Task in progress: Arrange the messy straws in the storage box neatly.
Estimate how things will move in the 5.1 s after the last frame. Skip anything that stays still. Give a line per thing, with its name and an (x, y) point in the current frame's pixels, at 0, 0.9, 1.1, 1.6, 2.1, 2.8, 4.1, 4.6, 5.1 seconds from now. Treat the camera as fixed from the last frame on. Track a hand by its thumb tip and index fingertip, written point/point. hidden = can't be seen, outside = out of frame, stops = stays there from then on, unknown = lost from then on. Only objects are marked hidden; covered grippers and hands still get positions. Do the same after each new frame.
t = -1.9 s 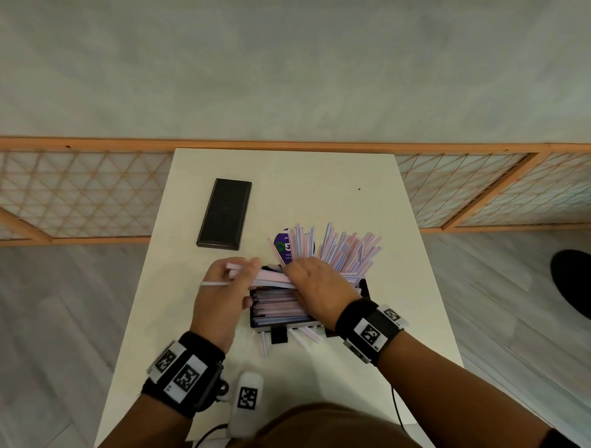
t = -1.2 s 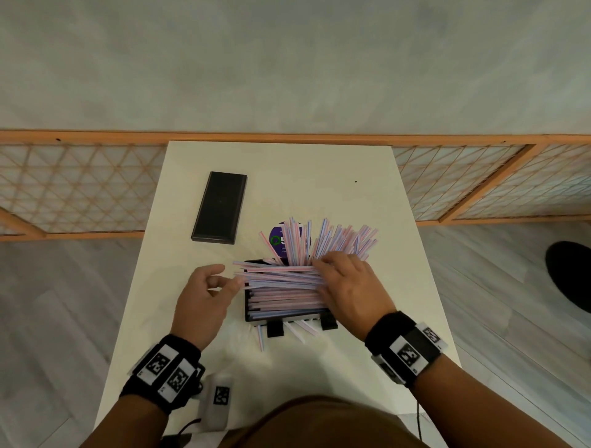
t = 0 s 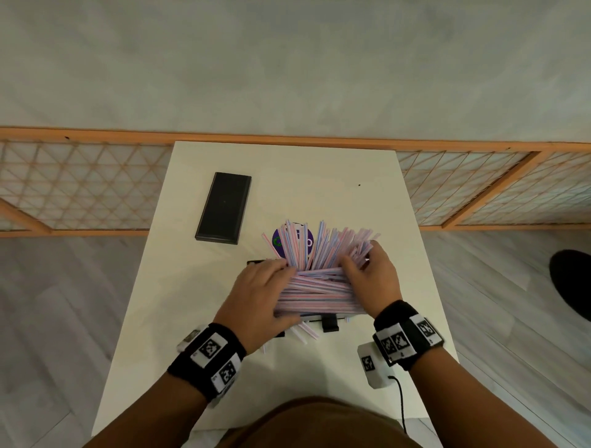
bunch of pink and blue striped straws: (317, 282) (306, 281) (326, 257) (317, 269) (292, 279) (290, 280) (297, 278) (305, 272) (304, 271)
left hand: (302, 316)/(294, 268) (317, 301)/(301, 287) (285, 292)/(288, 274) (262, 299)/(250, 279) (226, 282)/(233, 284) (270, 294)/(258, 272) (288, 311)/(279, 290) (289, 298)/(280, 286) (281, 286)/(287, 274)
right hand: (343, 257)/(352, 258) (300, 235)/(297, 232) (267, 262)/(264, 258) (266, 285)/(268, 267) (285, 307)/(294, 269) (282, 323)/(291, 272) (294, 318)/(300, 299) (280, 334)/(277, 300) (282, 332)/(273, 291)

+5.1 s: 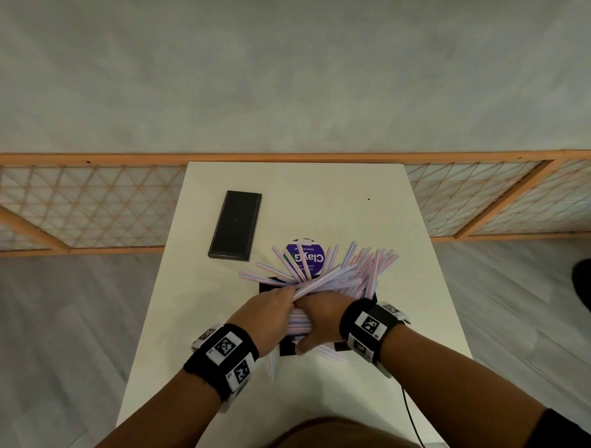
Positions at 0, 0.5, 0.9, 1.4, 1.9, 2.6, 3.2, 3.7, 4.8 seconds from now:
bunch of pink and blue striped straws: (316, 288) (324, 299) (331, 297) (330, 297) (329, 295) (327, 300) (320, 305) (312, 305) (304, 310)
left hand: (293, 304)/(300, 291) (299, 298)/(303, 283) (315, 309)/(311, 292) (304, 309)/(307, 297) (301, 310)/(304, 299) (304, 317)/(316, 293) (300, 303)/(298, 283) (250, 305)/(251, 295) (264, 311)/(266, 295)
right hand: (296, 351)/(286, 309) (328, 345)/(326, 330) (313, 359)/(313, 317) (309, 358)/(310, 309) (317, 354)/(312, 311) (350, 330)/(352, 319) (349, 314)/(345, 304) (333, 327)/(324, 310) (329, 313)/(329, 315)

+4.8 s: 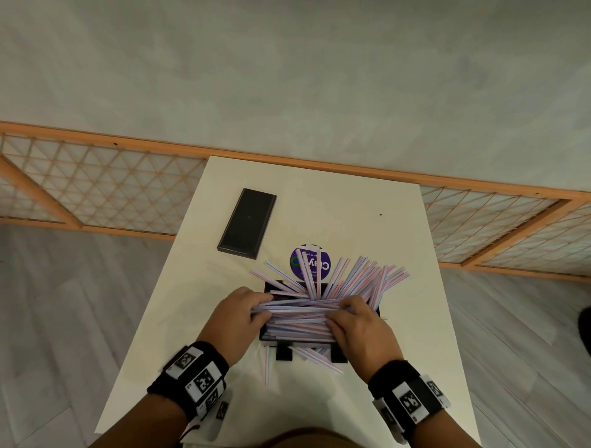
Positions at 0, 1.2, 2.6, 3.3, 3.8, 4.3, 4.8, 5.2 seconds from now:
bunch of pink and blue striped straws: (307, 313) (316, 304) (326, 315) (331, 306) (329, 304) (337, 304) (315, 307) (333, 307)
left hand: (267, 309)/(271, 293) (275, 276)/(285, 274) (292, 325)/(292, 311) (327, 324)/(332, 317) (325, 325)/(332, 315) (324, 319)/(320, 319) (273, 282)/(280, 282) (310, 318)/(315, 303)
right hand: (331, 319)/(330, 322) (338, 298)/(348, 255) (370, 318)/(368, 311) (366, 294)/(376, 302) (360, 289)/(370, 294) (425, 245)/(423, 270) (349, 292)/(348, 294) (372, 300)/(379, 294)

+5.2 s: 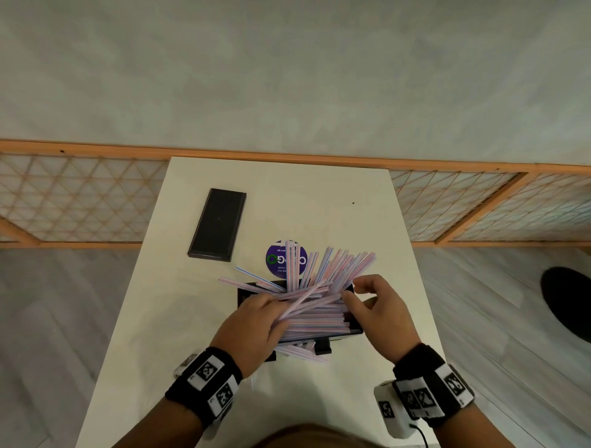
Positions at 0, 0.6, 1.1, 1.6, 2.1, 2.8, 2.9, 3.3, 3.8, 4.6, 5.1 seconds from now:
bunch of pink and blue striped straws: (309, 305) (312, 300) (306, 298) (306, 303) (290, 305) (287, 308) (287, 307) (292, 304) (292, 307) (290, 309) (303, 308)
left hand: (288, 319)/(292, 302) (299, 318)/(307, 298) (305, 320)/(303, 290) (300, 320)/(294, 287) (238, 311)/(249, 284) (258, 310)/(264, 298) (277, 318)/(275, 292) (292, 327)/(285, 293) (298, 333)/(288, 293) (293, 332)/(284, 296) (285, 343)/(280, 329)
right hand: (347, 293)/(354, 286) (349, 269)/(356, 269) (320, 283)/(325, 276) (345, 262)/(345, 263) (272, 303)/(264, 293) (305, 329)/(307, 308) (298, 334)/(303, 307) (295, 352)/(294, 300) (291, 353)/(282, 304) (297, 354)/(289, 307) (343, 333)/(342, 337)

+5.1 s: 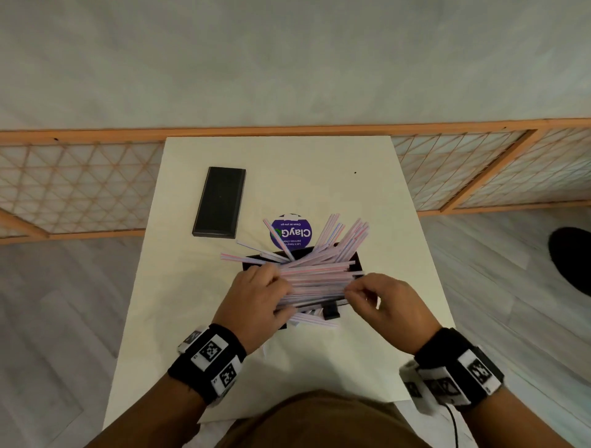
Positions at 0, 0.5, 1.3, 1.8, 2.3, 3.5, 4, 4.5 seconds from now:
bunch of pink and blue striped straws: (309, 275) (308, 276) (308, 276) (294, 277) (301, 266) stops
left hand: (294, 310)/(288, 296) (291, 311)/(283, 313) (290, 310)/(290, 291) (251, 290)/(249, 255) (243, 313)/(236, 312) (248, 370)/(247, 374) (262, 303)/(255, 311) (323, 313)/(312, 323)
right hand: (350, 296)/(350, 300) (307, 335)/(317, 309) (355, 343)/(359, 342) (337, 269)/(329, 260) (311, 325)/(315, 327) (299, 297)/(314, 292) (339, 288)/(341, 288) (359, 281)/(363, 272)

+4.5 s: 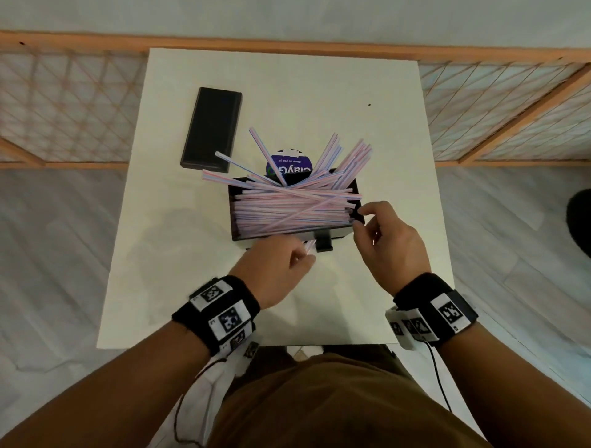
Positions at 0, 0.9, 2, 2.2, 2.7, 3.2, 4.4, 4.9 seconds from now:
left hand: (313, 255)/(301, 264) (320, 246)/(305, 248) (297, 310)/(291, 323) (283, 322)/(280, 330) (273, 275)/(258, 282) (276, 221)/(267, 210) (278, 218)/(281, 208) (295, 229)/(292, 209)
right hand: (357, 224)/(363, 215) (344, 223)/(341, 225) (336, 231)/(347, 228) (337, 234)/(344, 226) (307, 271)/(297, 254) (314, 214)/(305, 210) (293, 253)/(302, 211) (290, 242)/(294, 209)

